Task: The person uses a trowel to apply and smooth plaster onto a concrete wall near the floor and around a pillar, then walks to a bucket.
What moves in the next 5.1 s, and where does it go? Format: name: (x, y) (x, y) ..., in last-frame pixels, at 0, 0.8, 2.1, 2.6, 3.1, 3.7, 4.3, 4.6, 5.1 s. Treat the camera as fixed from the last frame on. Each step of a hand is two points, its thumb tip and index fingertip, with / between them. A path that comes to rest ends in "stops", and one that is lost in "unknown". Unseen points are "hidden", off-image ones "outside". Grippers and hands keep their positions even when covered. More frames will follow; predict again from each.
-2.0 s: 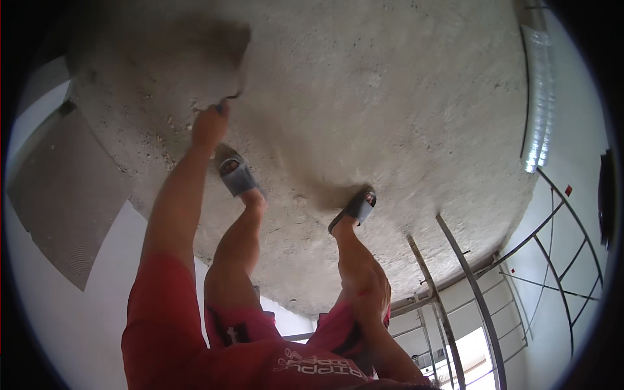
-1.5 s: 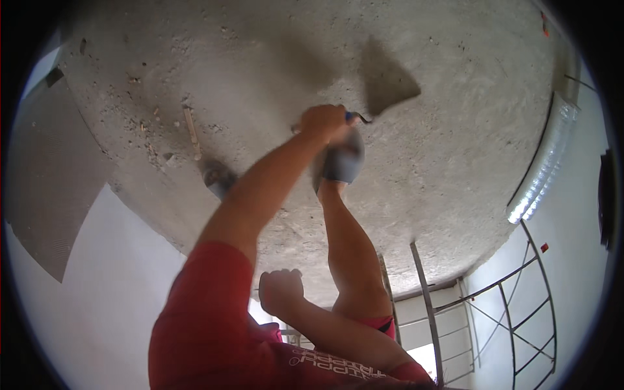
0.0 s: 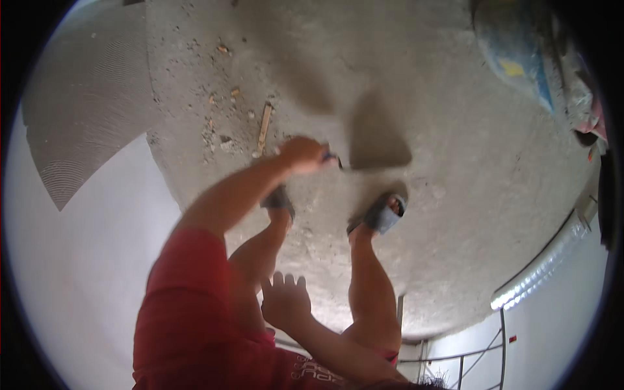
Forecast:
trowel with blue handle: (361, 154) (216, 212) (259, 157) (285, 17) (315, 87) (257, 103) (214, 116) (221, 37) (192, 156)
left hand: (335, 156)/(321, 146) (216, 236)/(225, 239) (265, 156)/(270, 157) (316, 30)/(322, 35) (353, 97)/(361, 103) (290, 95)/(299, 100) (246, 101)/(247, 108) (243, 35)/(259, 38) (230, 196)/(243, 184)
right hand: (270, 296)/(269, 276) (242, 290)/(246, 270) (309, 257)/(284, 243) (332, 261)/(309, 249) (354, 283)/(327, 267) (338, 279)/(320, 268) (303, 245)/(293, 233) (153, 155)/(165, 142) (208, 141)/(217, 130)

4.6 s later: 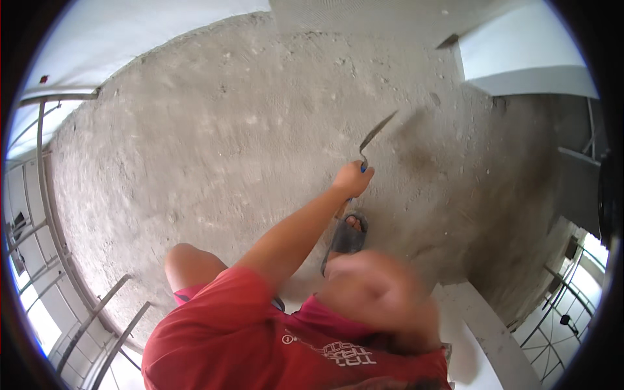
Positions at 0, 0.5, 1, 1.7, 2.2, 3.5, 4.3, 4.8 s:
trowel with blue handle: (370, 139) (245, 100) (309, 77) (360, 83) (398, 131) (418, 185) (335, 193) (385, 181)
left hand: (368, 167)/(360, 172) (222, 187)/(228, 182) (230, 228)/(229, 219) (249, 215)/(248, 209) (260, 218)/(260, 210) (275, 221)/(275, 212) (276, 220)/(274, 213) (270, 213)/(268, 208)
right hand: (347, 281)/(344, 266) (267, 130)/(277, 135) (324, 97)/(328, 114) (368, 109)/(365, 131) (391, 170)/(389, 182) (406, 218)/(409, 227) (360, 215)/(369, 218) (436, 221)/(436, 231)

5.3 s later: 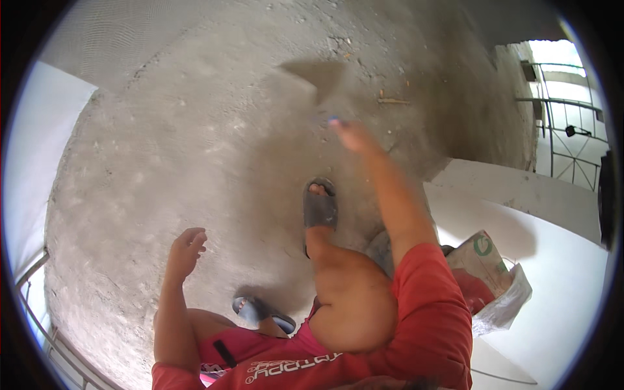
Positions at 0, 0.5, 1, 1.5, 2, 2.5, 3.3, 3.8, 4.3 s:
trowel with blue handle: (320, 91) (246, 117) (196, 107) (230, 17) (224, 11) (273, 48) (231, 46) (238, 58) (150, 65)
left hand: (202, 235)/(203, 232) (227, 195)/(227, 196) (223, 130)/(216, 139) (230, 35)/(219, 49) (223, 25)/(211, 37) (261, 64)/(249, 73) (228, 60)/(215, 69) (245, 79)/(237, 93) (139, 85)/(127, 98)
right hand: (331, 123)/(342, 130) (266, 161)/(267, 166) (279, 95)/(274, 92) (278, 95)/(269, 75) (252, 138)/(257, 91) (311, 113)/(284, 69) (326, 114)/(292, 73) (301, 131)/(265, 98) (276, 130)/(246, 94)

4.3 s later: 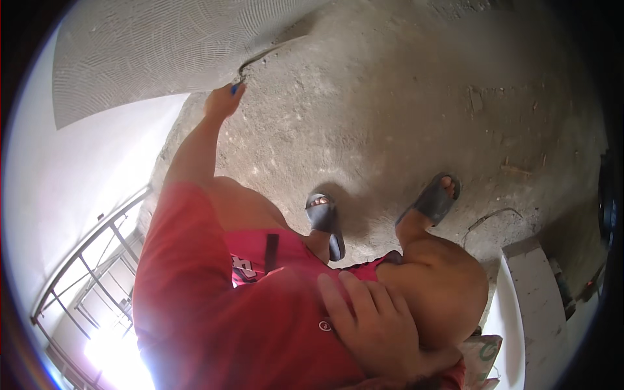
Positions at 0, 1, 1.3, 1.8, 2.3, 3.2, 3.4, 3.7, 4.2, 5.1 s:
trowel with blue handle: (253, 60) (394, 82) (485, 126) (460, 137) (446, 114) (454, 132) (456, 158) (404, 185) (505, 123) (474, 181)
curved piece of dark wire: (484, 218) (484, 218) (484, 218) (484, 218) (476, 261) (504, 290) stops
left hand: (245, 86)/(233, 94) (410, 115)/(410, 127) (465, 156)/(454, 152) (433, 149)/(427, 139) (417, 134)/(413, 126) (428, 141)/(420, 126) (440, 155)/(430, 139) (403, 173)/(396, 148) (498, 124)/(487, 94) (477, 173)/(467, 150)
right hand: (336, 314)/(327, 279) (342, 333)/(358, 304) (353, 339)/(373, 314) (479, 230)/(483, 236) (475, 258)/(470, 254) (494, 283)/(487, 283) (459, 234)/(461, 233) (449, 229)/(449, 228) (445, 225)/(446, 225) (445, 225)/(448, 225)

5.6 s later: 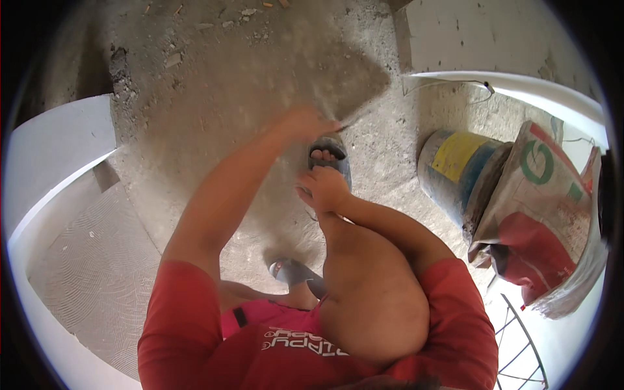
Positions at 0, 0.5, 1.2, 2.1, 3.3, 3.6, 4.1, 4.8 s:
trowel with blue handle: (353, 112) (343, 44) (263, 158) (140, 212) (182, 185) (207, 172) (242, 69) (201, 67)
left hand: (331, 125)/(317, 109) (332, 51)/(321, 72) (250, 160)/(232, 160) (157, 204)/(161, 206) (204, 179)/(214, 174) (233, 245)/(237, 234) (237, 245)/(238, 237) (237, 240)/(237, 233)
right hand: (302, 189)/(302, 183) (303, 187)/(302, 181) (301, 191)/(306, 180) (289, 197)/(290, 184) (221, 181)/(231, 180) (236, 165)/(252, 151) (262, 50)/(283, 35) (231, 61)/(260, 50)

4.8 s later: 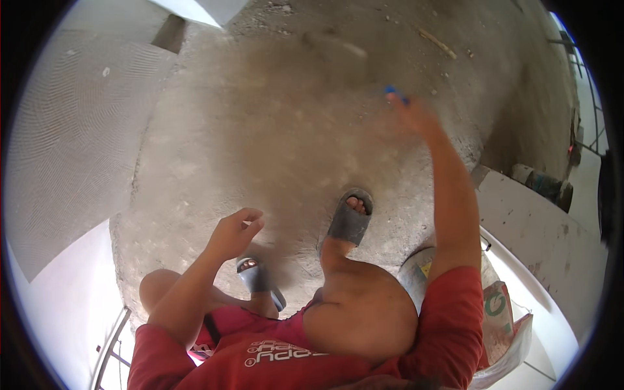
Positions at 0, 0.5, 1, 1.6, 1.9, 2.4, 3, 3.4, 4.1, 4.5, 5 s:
trowel with blue handle: (361, 66) (268, 74) (294, 32) (403, 51) (341, 95) (417, 169) (366, 122) (368, 19) (383, 175) (394, 105) (384, 78)
left hand: (260, 223)/(258, 215) (267, 230)/(264, 221) (253, 237)/(250, 230) (258, 225)/(257, 219) (276, 176)/(280, 177) (412, 241)/(397, 229) (336, 150)/(306, 157) (338, 3)/(291, 2) (355, 129)/(350, 94) (367, 75)/(341, 61) (372, 62)/(350, 53)
right hand: (390, 96)/(403, 108) (305, 84)/(331, 84) (320, 56)/(341, 59) (396, 96)/(386, 119) (318, 160)/(326, 168) (372, 311)/(368, 284) (278, 323)/(282, 289) (502, 89)/(414, 92) (291, 300)/(281, 289) (262, 196)/(263, 166) unknown

